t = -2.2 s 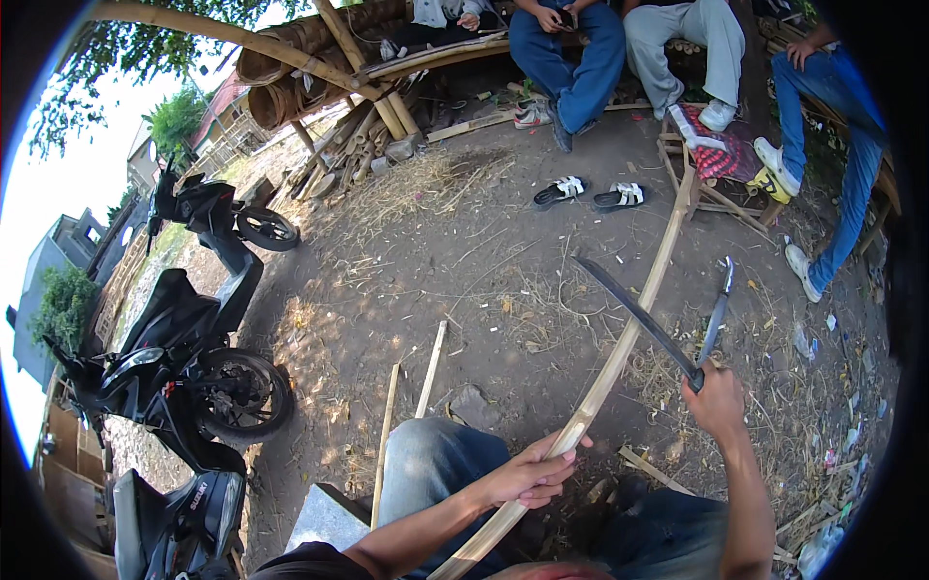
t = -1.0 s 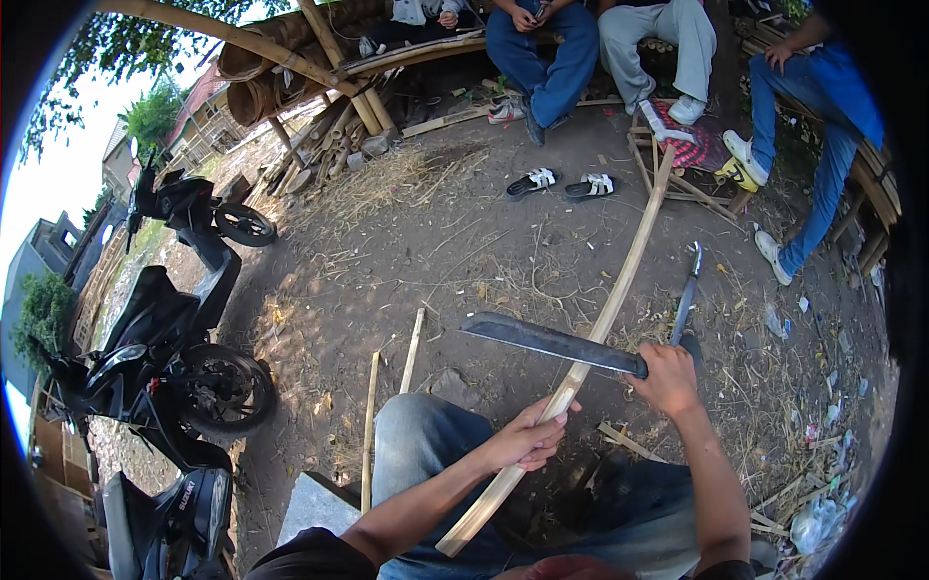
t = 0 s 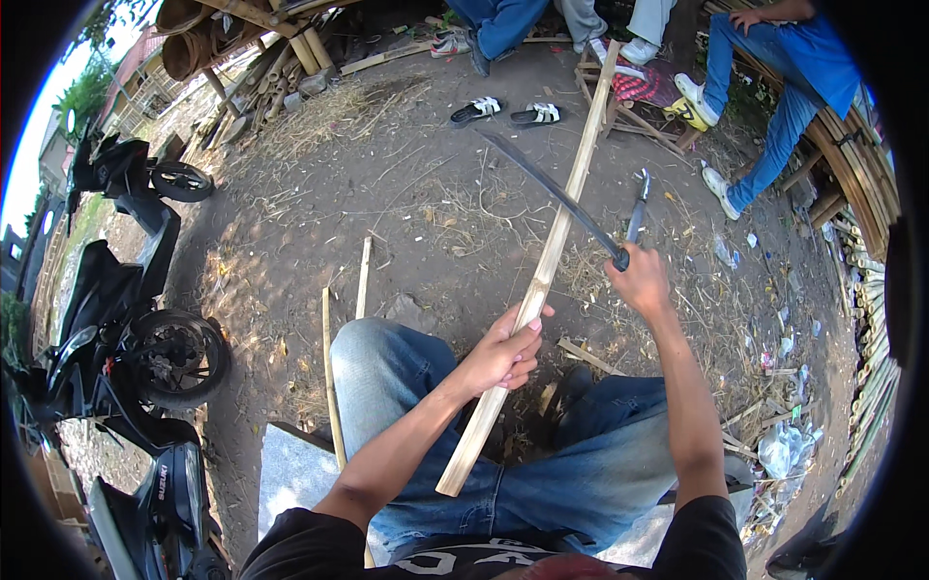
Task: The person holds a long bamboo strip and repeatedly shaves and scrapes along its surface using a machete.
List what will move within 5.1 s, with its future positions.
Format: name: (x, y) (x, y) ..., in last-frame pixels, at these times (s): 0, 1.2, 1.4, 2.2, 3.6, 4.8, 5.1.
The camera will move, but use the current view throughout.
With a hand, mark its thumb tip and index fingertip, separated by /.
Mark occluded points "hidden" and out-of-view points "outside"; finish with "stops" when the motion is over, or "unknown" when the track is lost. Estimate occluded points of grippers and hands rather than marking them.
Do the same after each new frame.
long bamboo strip: (550, 258) (548, 252) (546, 254) (567, 272) (574, 287) (579, 285) (589, 290)
dark-bladed machete: (566, 202) (552, 213) (530, 241) (604, 187) (603, 215) (620, 216) (652, 205)
left hand: (540, 320)/(555, 313) (538, 319)/(551, 309) (534, 324)/(547, 316) (545, 334)/(563, 326) (548, 352)/(564, 349) (541, 355)/(560, 352) (541, 367)/(560, 366)
right hand: (608, 263)/(621, 259) (609, 263)/(620, 259) (599, 281)/(611, 274) (638, 250)/(647, 244) (647, 262)/(654, 258) (664, 264)/(675, 263) (681, 261)/(688, 263)

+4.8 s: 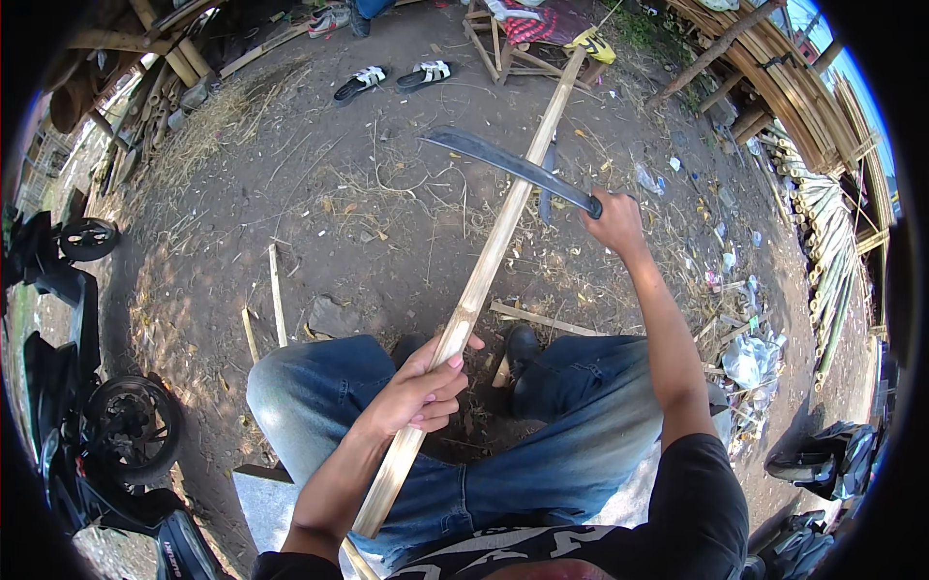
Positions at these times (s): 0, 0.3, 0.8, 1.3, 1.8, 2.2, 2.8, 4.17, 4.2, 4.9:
long bamboo strip: (486, 265) (500, 268) (509, 285) (534, 301) (519, 299) (492, 302) (505, 291) (476, 280) (474, 279) (458, 291)
dark-bladed machete: (523, 168) (558, 149) (560, 162) (631, 173) (600, 155) (561, 179) (569, 164) (509, 204) (492, 219) (448, 243)
left hand: (460, 356)/(482, 345) (464, 369)/(486, 360) (477, 376)/(498, 364) (495, 378)/(517, 369) (489, 380)/(509, 368) (480, 362)/(499, 351) (480, 372)/(502, 361) (475, 345)/(487, 334) (472, 341)/(483, 329) (457, 339)/(454, 343)
right hand: (582, 211)/(594, 207) (600, 204)/(608, 204) (608, 208)/(614, 206) (641, 211)/(648, 213) (620, 218)/(628, 218) (601, 230)/(605, 226) (610, 220)/(619, 217) (582, 257)/(588, 252) (567, 268)/(574, 261) (527, 278)/(538, 262)

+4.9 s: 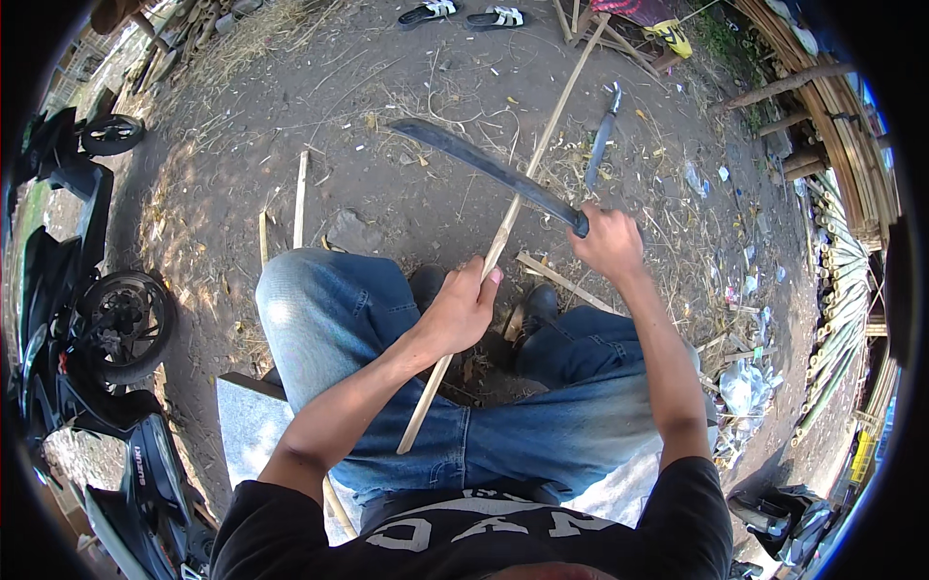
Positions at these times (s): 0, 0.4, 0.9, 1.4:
long bamboo strip: (508, 222) (503, 218) (508, 199) (521, 204)
dark-bladed machete: (504, 174) (539, 136) (476, 217) (531, 149)
left hand: (497, 271)/(491, 275) (494, 265)/(484, 268) (496, 257)/(486, 240) (508, 275)/(489, 267)
right hand: (576, 229)/(590, 217) (592, 208)/(605, 206) (566, 245)/(575, 226) (596, 215)/(608, 214)

